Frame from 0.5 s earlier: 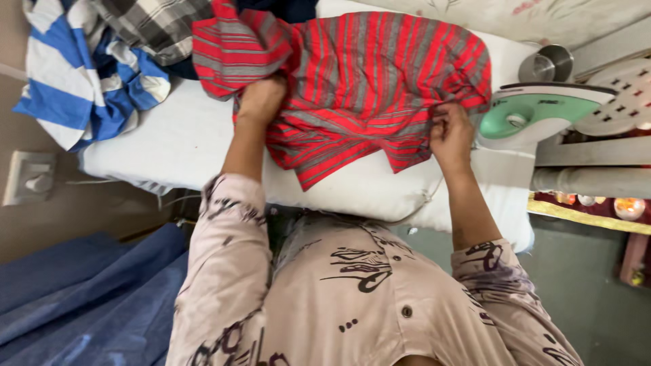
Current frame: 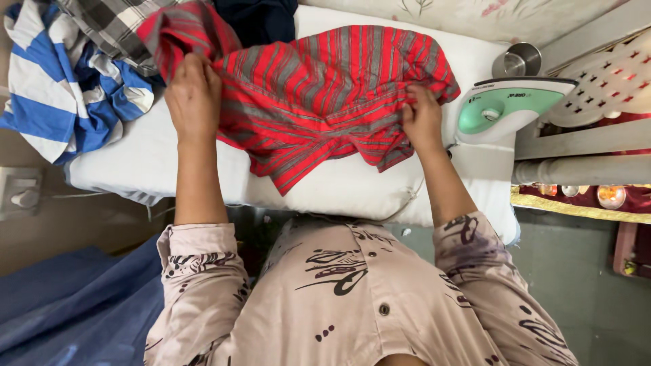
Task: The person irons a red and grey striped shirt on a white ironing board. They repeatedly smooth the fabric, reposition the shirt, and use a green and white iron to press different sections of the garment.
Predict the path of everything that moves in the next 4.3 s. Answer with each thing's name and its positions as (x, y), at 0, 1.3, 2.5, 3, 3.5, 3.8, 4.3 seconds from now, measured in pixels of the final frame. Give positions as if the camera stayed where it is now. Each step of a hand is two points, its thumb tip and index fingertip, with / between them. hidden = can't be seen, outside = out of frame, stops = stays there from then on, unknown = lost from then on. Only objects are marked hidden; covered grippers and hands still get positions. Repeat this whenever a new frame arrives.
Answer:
red and grey striped shirt: (310, 94) (332, 87) (298, 92) (338, 91) (312, 83) (307, 93) (306, 100)
left hand: (205, 63)/(202, 63) (225, 109)/(212, 91) (203, 108)/(178, 96) (204, 127)/(185, 106) (140, 82)/(134, 78) (180, 89)/(179, 85) (225, 122)/(214, 111)
right hand: (408, 105)/(411, 86) (492, 35)/(499, 25) (434, 84)/(432, 69) outside (493, 6)/outside (447, 28)/(445, 36) (423, 81)/(434, 66)

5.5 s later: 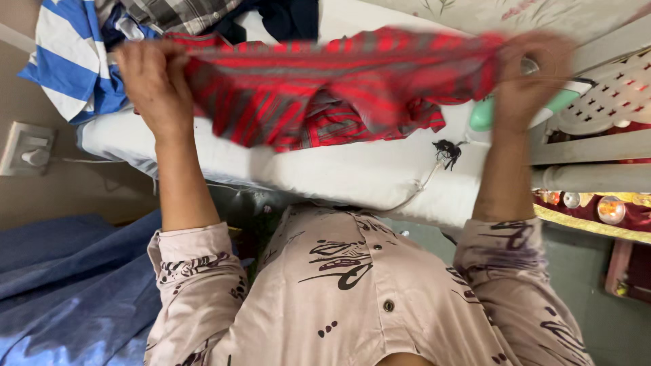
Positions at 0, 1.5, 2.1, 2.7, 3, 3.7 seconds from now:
red and grey striped shirt: (336, 86) (292, 65) (284, 87) (281, 90) (292, 87) (295, 93)
green and white iron: (544, 105) (544, 105) (500, 77) (392, 73) (393, 91) (394, 88)
left hand: (180, 56)/(176, 57) (413, 12)/outside (339, 88)/(335, 74) (336, 97)/(309, 87) (339, 76)/(323, 72) (325, 84)/(319, 72)
right hand: (510, 43)/(511, 56) (408, 161)/(408, 158) (458, 111)/(474, 103) (395, 59)/(410, 38) (390, 103)/(397, 67) (392, 103)/(394, 71)

